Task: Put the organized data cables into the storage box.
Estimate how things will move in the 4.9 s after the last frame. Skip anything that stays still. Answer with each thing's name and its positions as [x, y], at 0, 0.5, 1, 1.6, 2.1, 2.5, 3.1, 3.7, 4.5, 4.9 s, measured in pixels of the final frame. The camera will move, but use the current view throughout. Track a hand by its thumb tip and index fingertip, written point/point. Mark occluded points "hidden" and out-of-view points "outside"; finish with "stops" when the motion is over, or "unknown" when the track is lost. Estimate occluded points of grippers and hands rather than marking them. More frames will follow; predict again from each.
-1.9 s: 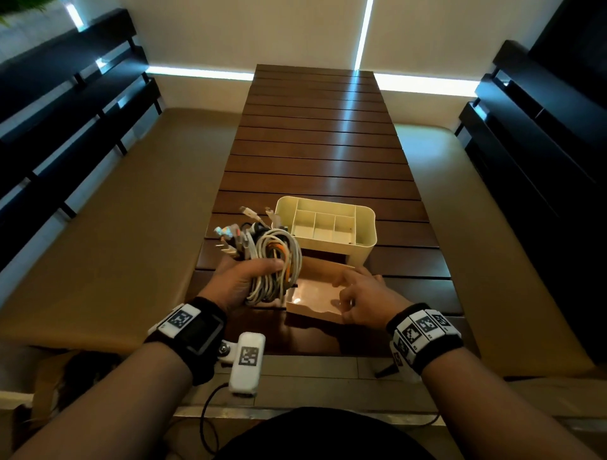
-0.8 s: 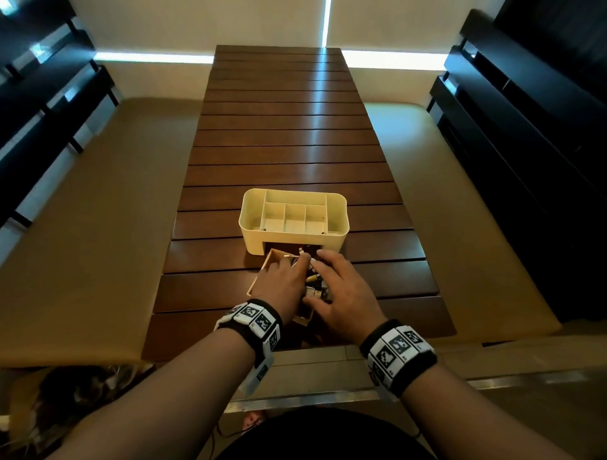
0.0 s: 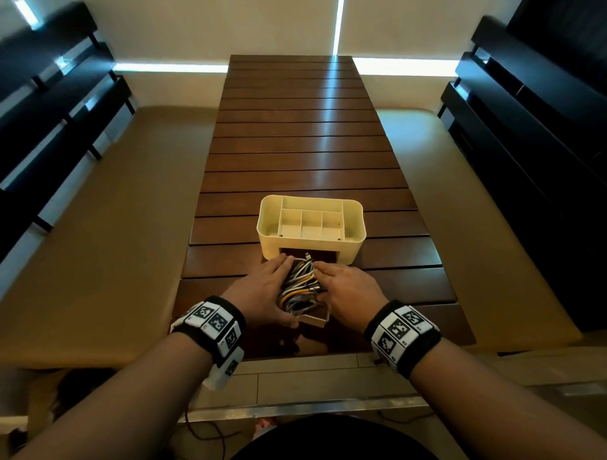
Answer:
bundle of coiled data cables: [300, 285] [298, 282] [298, 286] [298, 282] [307, 281] [311, 280] [310, 280] [305, 283] [299, 278] [302, 275]
small pink plastic drawer: [303, 295] [299, 289] [300, 291] [301, 288] [304, 289] [306, 285] [305, 285] [299, 286] [292, 282] [294, 281]
left hand: [299, 321]/[293, 250] [296, 300]/[292, 276] [297, 322]/[277, 260] [282, 290]/[283, 276] [301, 280]/[309, 252] [302, 280]/[310, 254] [301, 282]/[309, 266] [300, 282]/[292, 271] [312, 288]/[312, 258] [311, 283]/[309, 261]
right hand: [314, 289]/[308, 263] [315, 288]/[308, 261] [312, 289]/[310, 264] [311, 293]/[315, 271] [310, 298]/[316, 276] [317, 305]/[323, 279] [312, 301]/[313, 292] [329, 296]/[327, 288] [315, 290]/[315, 282] [320, 292]/[319, 280]

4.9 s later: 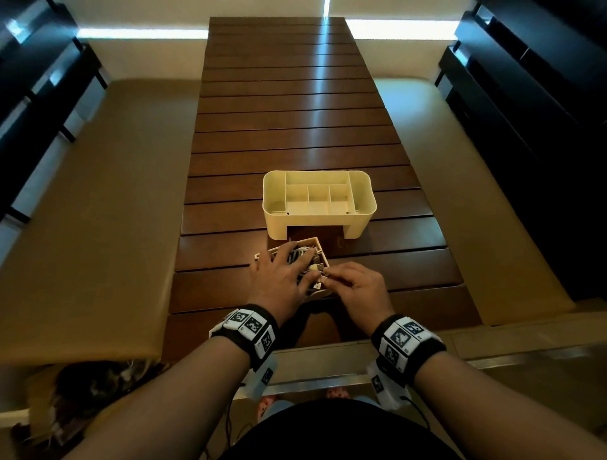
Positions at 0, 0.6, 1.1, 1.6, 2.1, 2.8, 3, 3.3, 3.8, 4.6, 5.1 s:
bundle of coiled data cables: [305, 265] [301, 261] [295, 263] [294, 270] [298, 267] [283, 273] [288, 274] [289, 273] [293, 270] [301, 268] [295, 264]
left hand: [315, 273]/[312, 249] [314, 272]/[313, 244] [304, 270]/[307, 245] [288, 294]/[281, 258] [298, 275]/[293, 246] [271, 284]/[245, 251] [275, 274]/[267, 250] [277, 277]/[272, 254] [287, 276]/[281, 240] [299, 277]/[296, 247] [306, 279]/[309, 252]
right hand: [326, 281]/[324, 269] [322, 278]/[318, 272] [307, 271]/[305, 247] [306, 271]/[302, 249] [307, 271]/[302, 249] [301, 268]/[293, 246] [301, 268]/[294, 246] [300, 270]/[293, 248] [298, 271]/[294, 246] [322, 277]/[320, 275] [320, 269]/[320, 269]

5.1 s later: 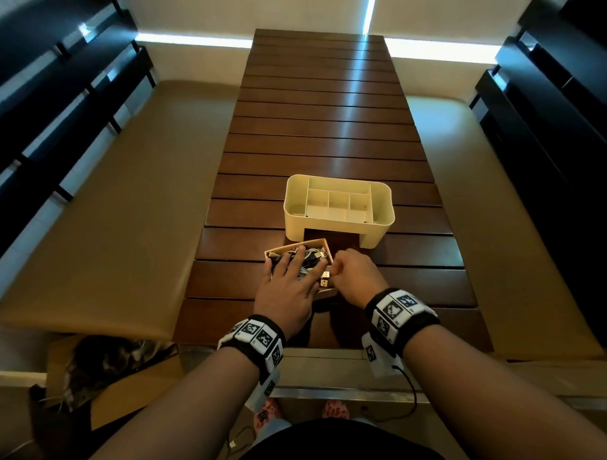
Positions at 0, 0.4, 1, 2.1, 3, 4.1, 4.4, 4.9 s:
bundle of coiled data cables: [308, 266] [310, 265] [305, 265] [298, 268] [332, 264] [339, 267] [343, 263] [338, 263]
small pink plastic drawer: [303, 271] [302, 270] [301, 270] [299, 272] [335, 267] [337, 274] [342, 270] [337, 270]
cream storage box with compartments: [339, 207] [339, 207] [339, 207] [339, 207] [337, 209] [339, 222] stops
left hand: [317, 281]/[323, 255] [315, 284]/[308, 247] [316, 296]/[306, 249] [296, 292]/[297, 264] [296, 225]/[302, 211] [338, 292]/[357, 227] [337, 281]/[356, 225] [341, 278]/[355, 223]
right hand: [332, 273]/[331, 273] [323, 278]/[325, 280] [313, 300]/[306, 259] [307, 314]/[302, 267] [337, 297]/[336, 260] [335, 300]/[336, 259] [353, 294]/[378, 246] [348, 278]/[348, 251]

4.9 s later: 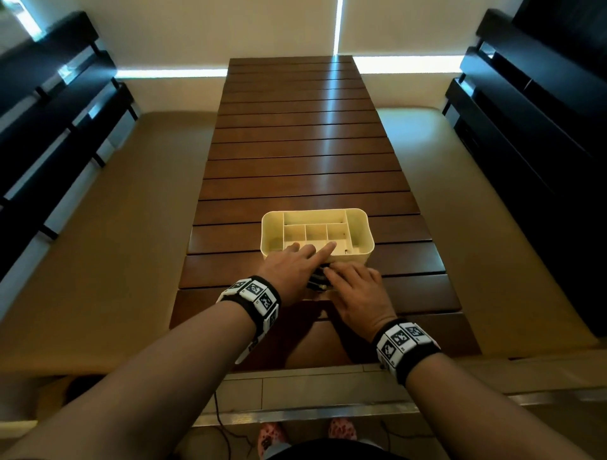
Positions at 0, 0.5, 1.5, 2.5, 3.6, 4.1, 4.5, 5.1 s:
left hand: [323, 294]/[332, 240] [320, 261]/[327, 228] [310, 272]/[324, 233] [308, 269]/[289, 222] [307, 267]/[283, 222] [305, 271]/[284, 225] [305, 269]/[283, 225] [309, 282]/[282, 228]
right hand: [330, 294]/[328, 267] [331, 295]/[324, 275] [326, 285]/[325, 252] [317, 264]/[326, 236] [322, 266]/[328, 250] [328, 263]/[330, 256] [325, 273]/[328, 254] [318, 275]/[327, 256]

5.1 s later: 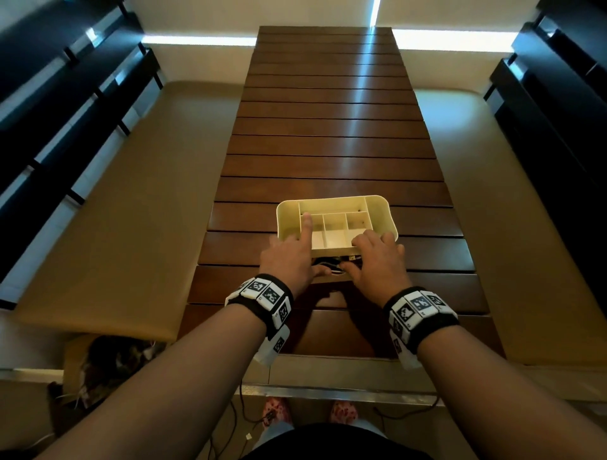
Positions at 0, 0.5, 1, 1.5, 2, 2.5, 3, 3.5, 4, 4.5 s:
small pink plastic drawer: [333, 273] [336, 270] [336, 272] [332, 272] [335, 271] [337, 269] [340, 263] [340, 262] [328, 264] [331, 252]
left hand: [330, 269]/[307, 212] [330, 266]/[308, 214] [325, 261]/[307, 214] [322, 261]/[307, 215] [313, 261]/[306, 236] [327, 278]/[318, 220] [321, 266]/[316, 210] [321, 262]/[317, 206] [315, 268]/[310, 207] [307, 267]/[294, 205]
right hand: [340, 264]/[351, 245] [353, 265]/[356, 251] [352, 255]/[356, 249] [342, 257]/[356, 250] [344, 273]/[351, 241] [354, 267]/[353, 232] [362, 260]/[359, 227] [358, 264]/[359, 215] [344, 265]/[337, 215] [348, 254]/[352, 213]

